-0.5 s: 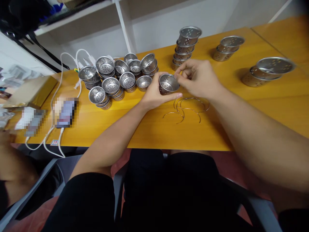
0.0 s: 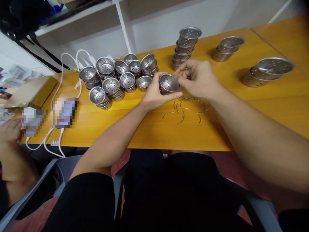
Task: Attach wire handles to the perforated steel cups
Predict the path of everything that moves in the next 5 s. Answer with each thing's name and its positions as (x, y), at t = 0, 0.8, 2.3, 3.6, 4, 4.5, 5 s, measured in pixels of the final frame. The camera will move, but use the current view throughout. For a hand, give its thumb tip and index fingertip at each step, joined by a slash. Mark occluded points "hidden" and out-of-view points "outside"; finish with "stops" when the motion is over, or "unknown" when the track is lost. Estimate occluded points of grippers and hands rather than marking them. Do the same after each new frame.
perforated steel cup: (168, 84) (164, 83) (165, 81) (165, 81) (162, 73) (145, 75) (146, 78)
curved wire handle: (174, 77) (169, 79) (167, 80) (167, 80) (162, 74) hidden hidden
left hand: (181, 94)/(168, 75) (174, 87)/(169, 78) (174, 87)/(165, 72) (174, 88)/(164, 69) (170, 83)/(160, 57) (149, 84)/(145, 65) (149, 86)/(145, 76)
right hand: (165, 79)/(176, 79) (174, 83)/(173, 81) (168, 79)/(172, 79) (167, 88)/(168, 81) (168, 82)/(170, 72) (169, 77)/(169, 72) (169, 79)/(170, 76)

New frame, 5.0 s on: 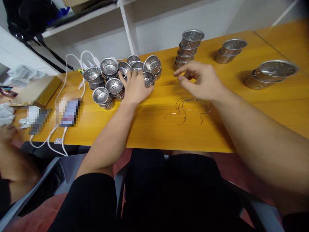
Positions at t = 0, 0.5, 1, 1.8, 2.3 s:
perforated steel cup: (193, 37) (193, 37) (193, 37) (193, 37) (200, 43)
left hand: (151, 87)/(147, 77) (166, 88)/(169, 67) (175, 100)/(177, 94) (179, 108)/(180, 94) (176, 106)/(178, 94)
right hand: (171, 80)/(173, 77) (181, 73)/(180, 69) (191, 75)/(193, 61) (188, 66)/(199, 36) (190, 61)/(199, 52)

